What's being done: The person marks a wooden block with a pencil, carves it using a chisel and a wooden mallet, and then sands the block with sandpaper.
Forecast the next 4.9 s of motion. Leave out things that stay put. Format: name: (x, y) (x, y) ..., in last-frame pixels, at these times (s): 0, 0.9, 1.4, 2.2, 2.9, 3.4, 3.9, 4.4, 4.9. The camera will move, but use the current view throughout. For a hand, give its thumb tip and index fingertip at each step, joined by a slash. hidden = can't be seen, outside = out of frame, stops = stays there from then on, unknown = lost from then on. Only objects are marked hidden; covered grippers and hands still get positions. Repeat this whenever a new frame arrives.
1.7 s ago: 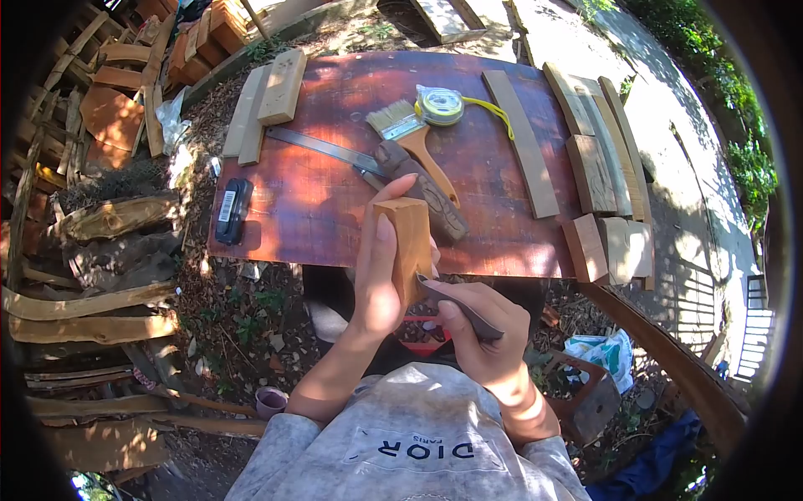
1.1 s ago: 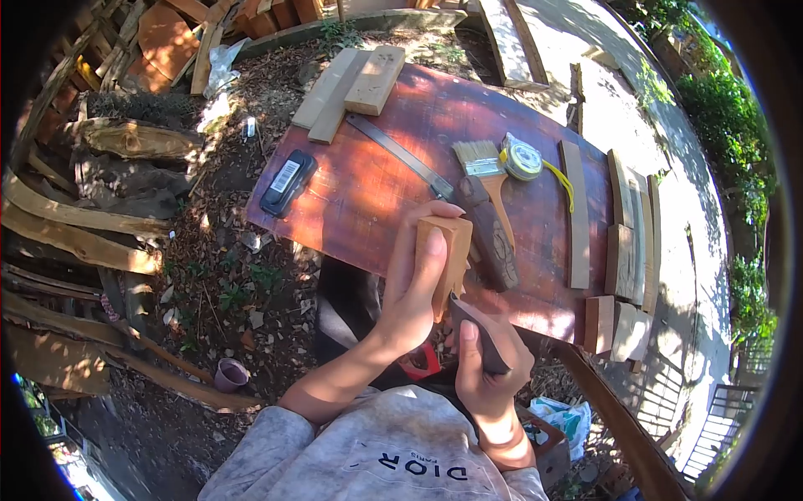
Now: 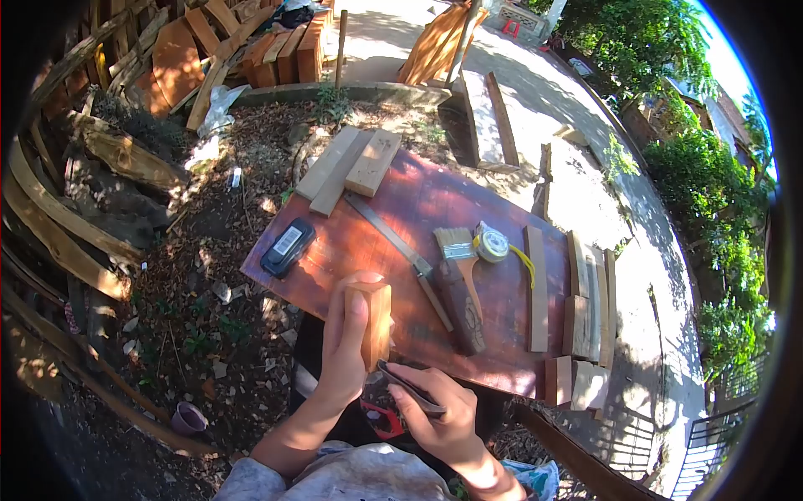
orange-brown wooden block: (374, 321) (381, 367) (359, 453) outside (380, 416) (402, 344) (402, 337) (398, 346) (398, 345)
folded dark sandpaper: (415, 392) (421, 413) (401, 474) outside (411, 454) (416, 387) stops
left hand: (355, 298)/(378, 283) (365, 351)/(378, 324) (353, 448)/(359, 410) outside/(353, 475) (370, 408)/(391, 373) (402, 321)/(417, 316) (401, 309)/(411, 315) (398, 319)/(412, 320) (401, 324)/(413, 322)
right hand: (392, 391)/(398, 361) (397, 420)/(406, 393) (377, 485)/(383, 454) outside (385, 455)/(396, 436) (401, 382)/(411, 370) (401, 373)/(408, 366) stops

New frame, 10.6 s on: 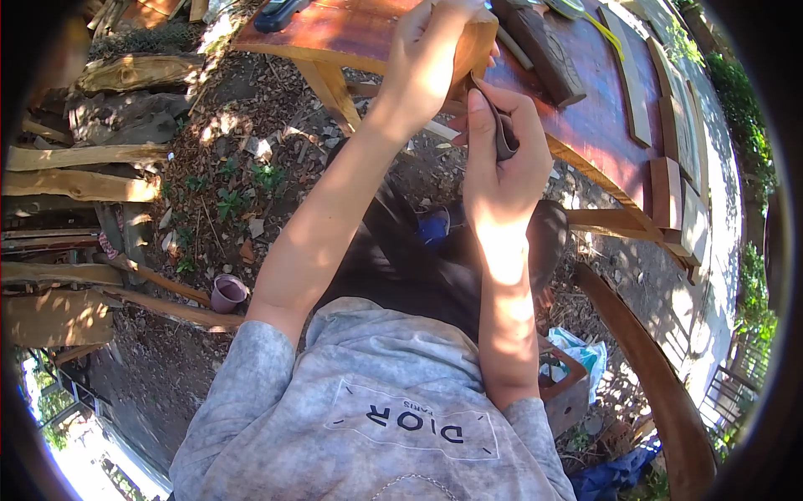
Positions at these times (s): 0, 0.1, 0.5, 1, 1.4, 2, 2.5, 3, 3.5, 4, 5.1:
orange-brown wooden block: (472, 53) (490, 55) (550, 83) (564, 78) (561, 74) (558, 71) (554, 68) (553, 62) (552, 65) stops
folded dark sandpaper: (501, 128) (514, 133) (561, 165) (567, 156) (551, 142) (539, 147) (556, 153) (547, 128) (538, 142) (540, 129) (534, 134)
left hand: outside/(484, 27) (485, 3)/(501, 31) (558, 23)/(563, 41) (568, 23)/(560, 43) (562, 21)/(555, 46) (554, 16)/(550, 44) (549, 13)/(549, 42) (546, 8)/(537, 36) (545, 5)/(534, 36) (543, 9)/(533, 40) (538, 7)/(528, 38)
right hand: (469, 104)/(476, 97) (485, 109)/(490, 102) (543, 137)/(543, 137) (553, 123)/(548, 126) (560, 114)/(556, 122) (550, 115)/(547, 122) (545, 120)/(543, 129) (556, 98)/(555, 113) (549, 106)/(548, 121) (553, 91)/(552, 109) (548, 96)/(547, 114)

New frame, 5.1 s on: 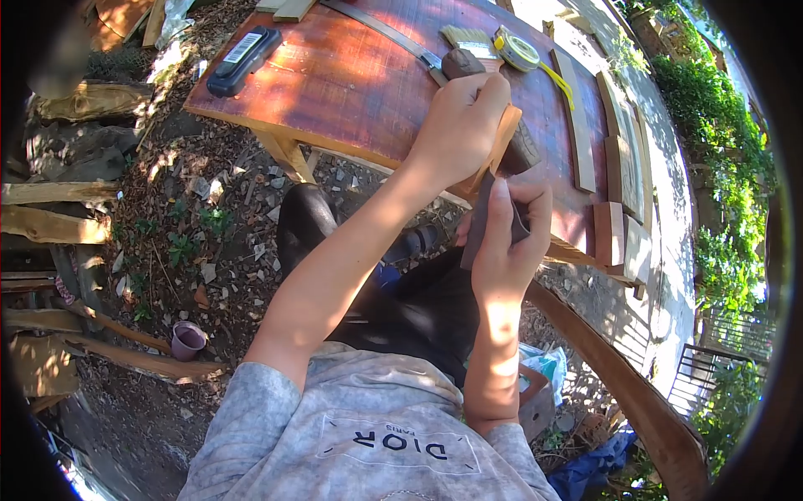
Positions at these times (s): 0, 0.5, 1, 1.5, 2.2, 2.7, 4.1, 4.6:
folded dark sandpaper: (484, 219) (489, 218) (501, 221) (501, 232) (510, 208) (512, 210) (500, 215) (497, 217)
left hand: (499, 84)/(484, 115) (498, 88)/(501, 116) (499, 86)/(498, 116) (496, 87)/(496, 116) (493, 84)/(492, 112) stops
right hand: (499, 182)/(497, 197) (498, 186)/(500, 199) (492, 190)/(492, 201) (492, 195)/(492, 206) (488, 183)/(504, 166) (489, 185)/(509, 168) (504, 176)/(524, 185) (501, 177)/(521, 188)

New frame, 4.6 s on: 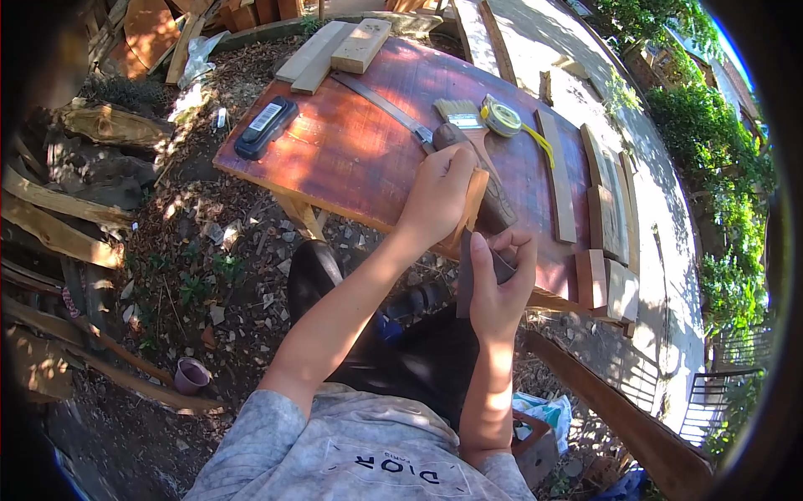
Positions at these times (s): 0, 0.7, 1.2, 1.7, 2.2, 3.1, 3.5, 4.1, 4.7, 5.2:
orange-brown wooden block: (472, 205) (475, 206) (471, 204) (472, 206) (474, 203) (479, 223) stops
folded dark sandpaper: (474, 272) (474, 274) (470, 270) (468, 281) (477, 269) (513, 263) (502, 257) (495, 267) (496, 269) (488, 279)
left hand: (468, 156)/(471, 180) (466, 158)/(467, 181) (464, 157)/(468, 180) (466, 157)/(468, 181) (468, 158)/(471, 180) (499, 176)/(484, 204) (492, 173)/(471, 198) (490, 171)/(469, 196) (491, 173)/(470, 197) (495, 172)/(486, 198)
right hand: (477, 238)/(495, 246) (477, 238)/(493, 251) (475, 235)/(491, 249) (474, 248)/(487, 262) (480, 238)/(496, 252) (485, 257)/(498, 249) (476, 250)/(484, 234) (473, 255)/(475, 244) (474, 260)/(474, 248) (477, 261)/(473, 249)

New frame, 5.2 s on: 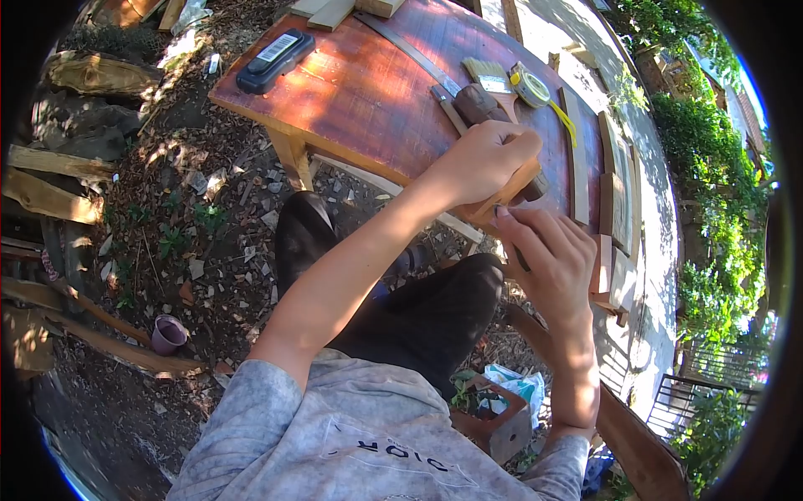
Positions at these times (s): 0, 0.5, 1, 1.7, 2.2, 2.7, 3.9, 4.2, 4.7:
folded dark sandpaper: (518, 252) (523, 238) (532, 233) (520, 240) (516, 242) (517, 244) (519, 242) (525, 244) (499, 262)
left hand: (536, 140)/(519, 165) (538, 141)/(517, 164) (532, 139)/(528, 154) (553, 171)/(537, 177) (557, 167)/(537, 178) (556, 169)/(538, 171) (552, 159)/(542, 167) (552, 152)/(540, 162) (556, 158)/(542, 164)
right hand: (507, 231)/(508, 218) (516, 231)/(511, 219) (513, 228)/(518, 217) (505, 232)/(507, 224) (509, 230)/(507, 221) (510, 228)/(509, 219) (511, 232)/(512, 219) (521, 228)/(522, 218) (491, 256)/(492, 245)

